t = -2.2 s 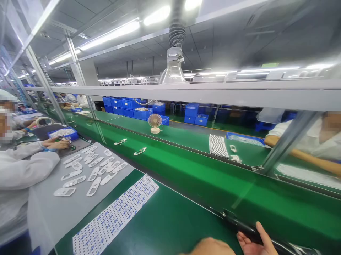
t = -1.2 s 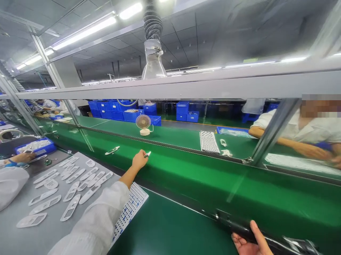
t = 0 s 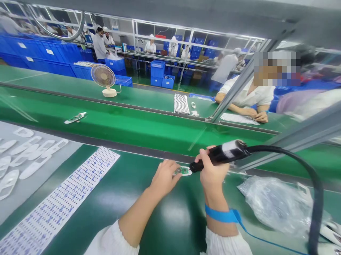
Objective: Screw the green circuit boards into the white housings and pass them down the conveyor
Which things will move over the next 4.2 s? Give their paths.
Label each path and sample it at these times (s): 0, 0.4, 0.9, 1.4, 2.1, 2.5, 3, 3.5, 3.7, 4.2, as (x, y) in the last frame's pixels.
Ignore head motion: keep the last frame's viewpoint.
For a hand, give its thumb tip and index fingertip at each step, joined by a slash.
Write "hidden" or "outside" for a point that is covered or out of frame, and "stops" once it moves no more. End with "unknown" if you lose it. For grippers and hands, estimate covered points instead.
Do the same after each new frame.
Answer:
black electric screwdriver: (220, 155) (212, 152) (204, 157) (235, 158) (240, 157) (238, 157) (243, 160) (243, 161) (245, 161) (241, 161)
white housing with green circuit board: (182, 171) (182, 171) (182, 172) (130, 154) (66, 169) stops
left hand: (180, 173)/(181, 169) (181, 174)/(181, 170) (185, 179)/(180, 169) (129, 158)/(127, 155) (162, 174)/(164, 171) (194, 179)/(197, 178) (197, 183)/(199, 182) stops
right hand: (200, 148)/(208, 150) (192, 149)/(199, 153) (192, 150)/(198, 156) (221, 147)/(225, 147) (224, 151)/(225, 149) (224, 152)/(223, 150) (231, 157)/(228, 153) stops

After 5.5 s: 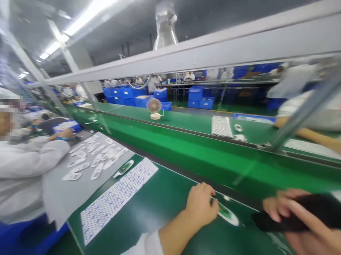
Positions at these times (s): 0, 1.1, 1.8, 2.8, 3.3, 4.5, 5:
black electric screwdriver: (301, 214) (268, 191) (267, 192) outside (316, 215) hidden hidden
white housing with green circuit board: (224, 212) (221, 204) (225, 205) (218, 151) (226, 156) stops
left hand: (215, 202)/(214, 199) (226, 216)/(223, 210) (225, 214)/(222, 210) (209, 149)/(205, 147) (228, 210)/(228, 201) (230, 218)/(225, 211) (231, 209)/(223, 200)
right hand: (284, 198)/(286, 197) (236, 185)/(246, 187) (235, 188)/(245, 189) (334, 202)/(339, 211) (304, 197)/(302, 195) unknown

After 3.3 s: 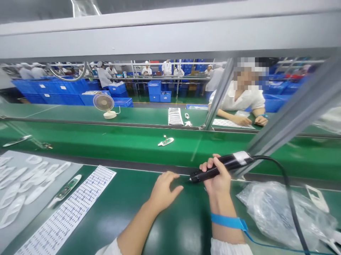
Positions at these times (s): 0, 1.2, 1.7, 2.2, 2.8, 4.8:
black electric screwdriver: (221, 166) hidden hidden hidden (228, 171) hidden
white housing with green circuit board: (17, 141) (17, 141) (17, 141) hidden hidden (62, 143)
left hand: (180, 185)/(180, 178) (183, 191)/(180, 187) (182, 184)/(178, 178) (177, 178)/(175, 186) (179, 180)/(177, 186) (73, 143)/(68, 141)

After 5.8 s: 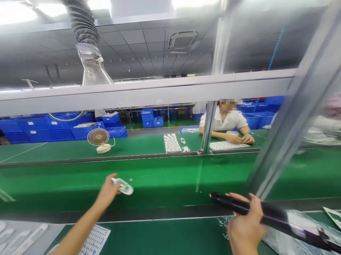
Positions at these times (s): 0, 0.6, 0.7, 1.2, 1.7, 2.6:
black electric screwdriver: (266, 215) (283, 213) (279, 212) (246, 199) (233, 198) (224, 195)
white housing with green circuit board: (106, 205) (205, 230) (205, 230) (208, 228) (208, 230) (207, 231)
right hand: (252, 196)/(251, 195) (258, 194)/(265, 195) (256, 193)/(262, 194) (225, 191)/(230, 190) (213, 194)/(219, 193) (204, 195)/(212, 201)

